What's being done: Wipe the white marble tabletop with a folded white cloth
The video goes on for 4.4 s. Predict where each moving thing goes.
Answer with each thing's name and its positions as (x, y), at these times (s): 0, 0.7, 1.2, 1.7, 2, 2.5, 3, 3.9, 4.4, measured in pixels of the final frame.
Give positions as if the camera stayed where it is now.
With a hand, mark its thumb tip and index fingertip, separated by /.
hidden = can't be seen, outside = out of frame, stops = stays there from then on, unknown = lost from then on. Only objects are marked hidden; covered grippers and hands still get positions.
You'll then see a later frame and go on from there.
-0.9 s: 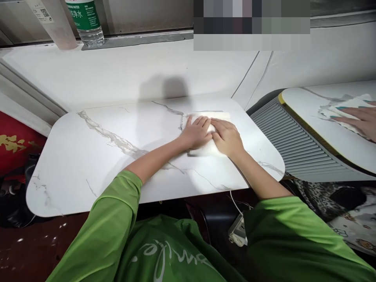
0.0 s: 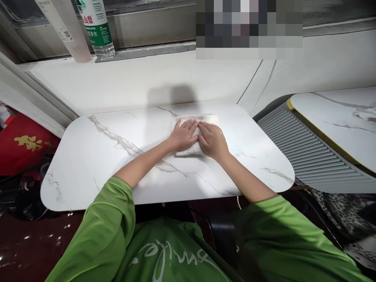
folded white cloth: (197, 136) (189, 162) (174, 124) (170, 141) (162, 174) (149, 149) (148, 132) (122, 177) (116, 136)
left hand: (198, 135)/(198, 123) (191, 163)/(191, 147) (173, 121)/(175, 112) (171, 138)/(172, 127) (164, 170)/(167, 155) (147, 145)/(150, 134) (144, 127)/(147, 119) (119, 175)/(124, 160) (112, 134)/(116, 125)
right hand: (200, 135)/(195, 124) (193, 161)/(189, 147) (177, 121)/(173, 113) (173, 138)/(171, 128) (165, 170)/(163, 159) (151, 148)/(147, 136) (148, 129)/(146, 120) (121, 180)/(121, 161) (115, 135)/(115, 126)

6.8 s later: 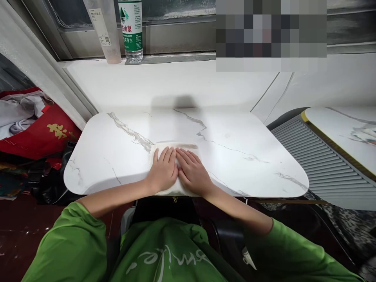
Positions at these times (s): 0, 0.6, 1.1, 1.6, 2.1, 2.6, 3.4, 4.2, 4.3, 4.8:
folded white cloth: (175, 168) (180, 152) (181, 145) (189, 161) (205, 171) (201, 157) (196, 134) (230, 166) (235, 167) (246, 164)
left hand: (176, 164)/(177, 151) (178, 147)/(180, 137) (180, 139)/(182, 130) (190, 158)/(189, 145) (206, 167)/(205, 153) (202, 154)/(202, 142) (195, 130)/(196, 122) (232, 161)/(228, 147) (238, 162)/(235, 148) (248, 159)/(244, 146)
right hand: (179, 168)/(173, 153) (183, 149)/(178, 138) (185, 142)/(179, 132) (194, 160)/(187, 146) (209, 169)/(201, 154) (207, 156)/(199, 143) (199, 132)/(193, 123) (234, 162)/(225, 149) (240, 163)/(231, 150) (250, 160)/(241, 148)

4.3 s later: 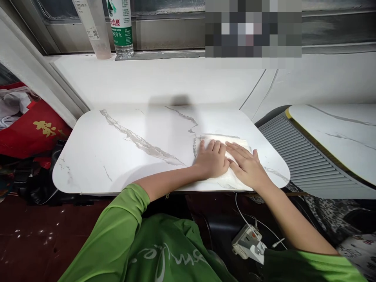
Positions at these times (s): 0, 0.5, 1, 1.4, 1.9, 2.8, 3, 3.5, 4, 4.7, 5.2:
folded white cloth: (224, 162) (234, 159) (228, 147) (224, 140) (220, 132) (216, 123) (215, 122) (213, 121) (207, 141) (196, 158) (190, 123)
left hand: (226, 157)/(224, 144) (235, 154)/(232, 142) (231, 144)/(228, 134) (225, 134)/(223, 127) (221, 126)/(219, 120) (216, 119)/(216, 113) (215, 116)/(214, 110) (214, 116)/(213, 110) (209, 138)/(207, 128) (198, 155)/(196, 143) (188, 120)/(190, 113)
right hand: (228, 159)/(220, 147) (237, 155)/(229, 145) (233, 145)/(226, 136) (228, 136)/(220, 130) (224, 129)/(217, 122) (220, 120)/(214, 115) (219, 118)/(213, 113) (217, 118)/(212, 111) (210, 139)/(206, 129) (200, 155)/(195, 144) (191, 120)/(187, 114)

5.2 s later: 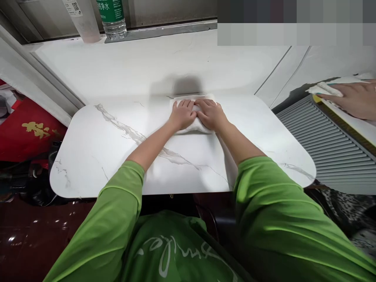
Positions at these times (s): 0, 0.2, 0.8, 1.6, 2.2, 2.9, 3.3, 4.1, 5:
folded white cloth: (194, 114) (193, 110) (190, 122) (175, 156) (169, 117) (169, 122) (172, 135) (155, 161) (147, 115)
left hand: (193, 111)/(195, 103) (191, 106)/(193, 99) (188, 119)/(191, 110) (176, 150)/(176, 141) (165, 113)/(169, 108) (166, 118)/(168, 114) (167, 131)/(169, 123) (151, 156)/(156, 145) (142, 111)/(147, 106)
right hand: (196, 111)/(191, 104) (195, 105)/(190, 100) (191, 119)/(188, 110) (180, 151)/(173, 139) (171, 113)/(166, 108) (173, 119)/(168, 111) (174, 131)/(169, 122) (156, 157)/(156, 148) (148, 112)/(146, 107)

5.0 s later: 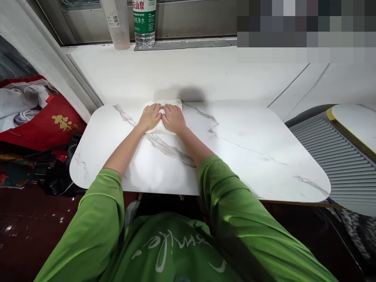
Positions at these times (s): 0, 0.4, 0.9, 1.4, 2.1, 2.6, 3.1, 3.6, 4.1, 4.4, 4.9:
folded white cloth: (163, 117) (153, 134) (125, 164) (124, 133) (130, 134) (147, 157) (154, 135) (156, 130) (202, 165) (242, 166) (243, 148)
left hand: (159, 113)/(163, 109) (151, 130)/(154, 124) (122, 164)/(126, 153) (119, 130)/(124, 124) (127, 131)/(131, 124) (145, 156)/(145, 146) (151, 132)/(155, 125) (153, 126)/(156, 121) (209, 164)/(205, 149) (247, 165)/(245, 150) (247, 143)/(245, 134)
right hand: (164, 115)/(162, 109) (156, 131)/(153, 123) (125, 165)/(124, 152) (123, 129)/(122, 125) (131, 131)/(130, 125) (150, 157)/(145, 146) (158, 133)/(152, 126) (159, 128)/(155, 121) (212, 163)/(203, 154) (251, 161)/(241, 154) (250, 142)/(241, 136)

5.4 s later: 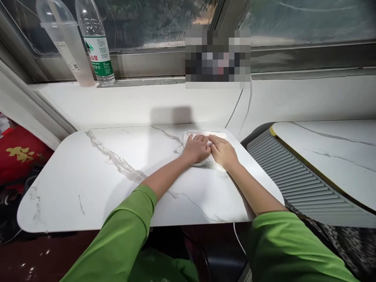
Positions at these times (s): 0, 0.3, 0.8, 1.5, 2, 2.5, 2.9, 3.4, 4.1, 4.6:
folded white cloth: (206, 150) (205, 139) (200, 142) (175, 188) (175, 143) (164, 167) (146, 187) (147, 141) (122, 189) (118, 164)
left hand: (208, 145)/(207, 138) (206, 134)/(205, 129) (202, 139)/(202, 132) (174, 185)/(176, 170) (174, 138)/(176, 131) (162, 164)/(166, 153) (144, 185)/(148, 170) (143, 139)/(146, 131) (119, 188)/(124, 172) (114, 164)/(119, 152)
right hand: (211, 144)/(205, 137) (209, 134)/(203, 128) (205, 138)/(200, 132) (178, 182)/(173, 167) (177, 137)/(174, 131) (167, 163)/(164, 152) (148, 183)/(146, 167) (147, 138)/(146, 130) (123, 186)/(122, 170) (118, 162)/(118, 151)

